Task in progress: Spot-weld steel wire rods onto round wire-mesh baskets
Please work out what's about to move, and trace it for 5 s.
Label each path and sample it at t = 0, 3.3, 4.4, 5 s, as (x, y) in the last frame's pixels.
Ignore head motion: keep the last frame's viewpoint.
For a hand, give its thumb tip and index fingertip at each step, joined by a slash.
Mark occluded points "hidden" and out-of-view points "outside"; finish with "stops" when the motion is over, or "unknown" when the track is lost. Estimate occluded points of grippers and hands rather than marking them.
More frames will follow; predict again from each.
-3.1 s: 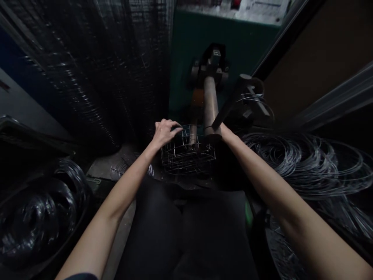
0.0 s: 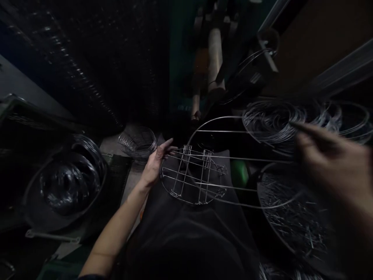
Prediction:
metal basket jig frame: (194, 176) (196, 168) (198, 166) (199, 164)
oval wire ring: hidden (188, 162) (197, 170) (199, 168)
left hand: (158, 146)/(169, 141) (147, 150)/(148, 148) (170, 158)/(170, 151) (173, 156)/(170, 151)

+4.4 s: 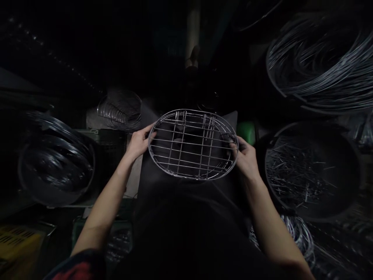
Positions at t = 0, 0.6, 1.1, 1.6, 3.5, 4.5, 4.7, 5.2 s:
oval wire mesh basket base: (193, 145) (195, 143) (194, 146) (195, 144) (210, 123) (197, 121) (197, 108) (202, 87)
left hand: (157, 133)/(157, 123) (159, 131)/(156, 123) (159, 132)/(158, 123) (153, 134)/(153, 120) (185, 142)/(191, 98) (185, 137)/(184, 107) (182, 127)/(183, 93) (189, 110)/(187, 70)

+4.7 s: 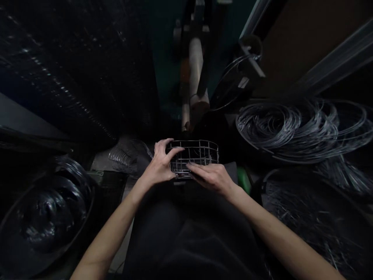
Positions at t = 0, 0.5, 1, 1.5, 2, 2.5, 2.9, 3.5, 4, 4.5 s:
oval wire mesh basket base: (192, 159) (195, 146) (192, 144) (190, 140) (190, 140) (187, 135) (183, 136) (183, 159) (191, 149) (191, 149)
left hand: (182, 172)/(182, 149) (187, 160)/(185, 136) (186, 156)/(183, 132) (185, 150)/(182, 124) (185, 144)/(181, 120) (179, 142)/(171, 111) (171, 144)/(151, 119) (179, 172)/(178, 147) (184, 162)/(183, 136) (186, 161)/(183, 133)
right hand: (193, 172)/(187, 166) (196, 158)/(190, 153) (194, 154)/(188, 149) (193, 145)/(188, 138) (201, 138)/(198, 136) (216, 131)/(210, 128) (220, 189)/(221, 191) (190, 166)/(189, 166) (194, 158)/(188, 151) (195, 155)/(188, 147)

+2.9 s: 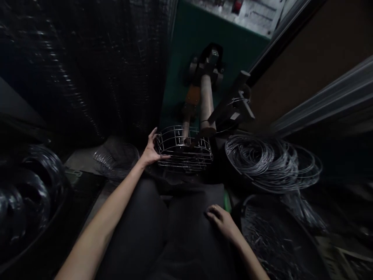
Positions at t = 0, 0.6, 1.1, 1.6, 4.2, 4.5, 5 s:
oval wire mesh basket base: (184, 149) (184, 171) (191, 163) (191, 163) (193, 175) (192, 176) (189, 173)
left hand: (172, 155)/(158, 128) (176, 183)/(180, 159) (183, 175)/(186, 150) (185, 174)/(186, 147) (189, 185)/(188, 156) (188, 187)/(190, 163) (184, 185)/(185, 161)
right hand: (211, 207)/(210, 210) (190, 179)/(188, 179) (194, 173)/(188, 165) (194, 170)/(189, 161) (274, 214)/(270, 215) (221, 205)/(219, 201) (193, 185)/(188, 176)

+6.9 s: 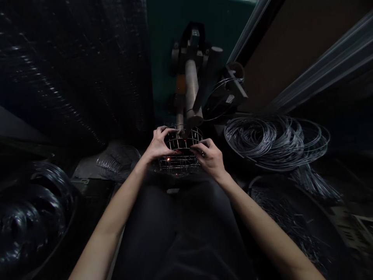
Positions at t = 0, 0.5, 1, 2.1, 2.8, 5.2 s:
oval wire mesh basket base: (181, 152) (179, 145) (177, 142) (181, 156) (178, 156) (192, 169)
left hand: (179, 154)/(176, 131) (176, 146)/(171, 120) (167, 153)/(148, 129) (181, 169)/(180, 143) (179, 166)/(179, 139) (181, 184)/(172, 153)
right hand: (192, 148)/(189, 147) (200, 136)/(198, 136) (214, 191)/(213, 194) (190, 165)/(185, 159) (186, 159)/(182, 153) unknown

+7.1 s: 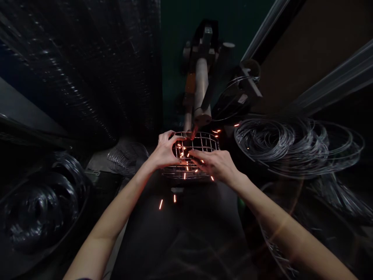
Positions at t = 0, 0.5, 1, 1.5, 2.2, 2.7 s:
oval wire mesh basket base: (191, 156) (189, 150) (185, 141) (183, 143) (188, 161) (189, 155)
left hand: (185, 164)/(184, 140) (184, 153)/(181, 129) (181, 145)/(178, 118) (168, 151)/(151, 122) (183, 176)/(184, 152) (183, 167)/(184, 143)
right hand: (193, 159)/(188, 152) (196, 147)/(191, 143) (209, 137)/(205, 137) (225, 203)/(218, 203) (193, 174)/(190, 164) (196, 166)/(188, 158)

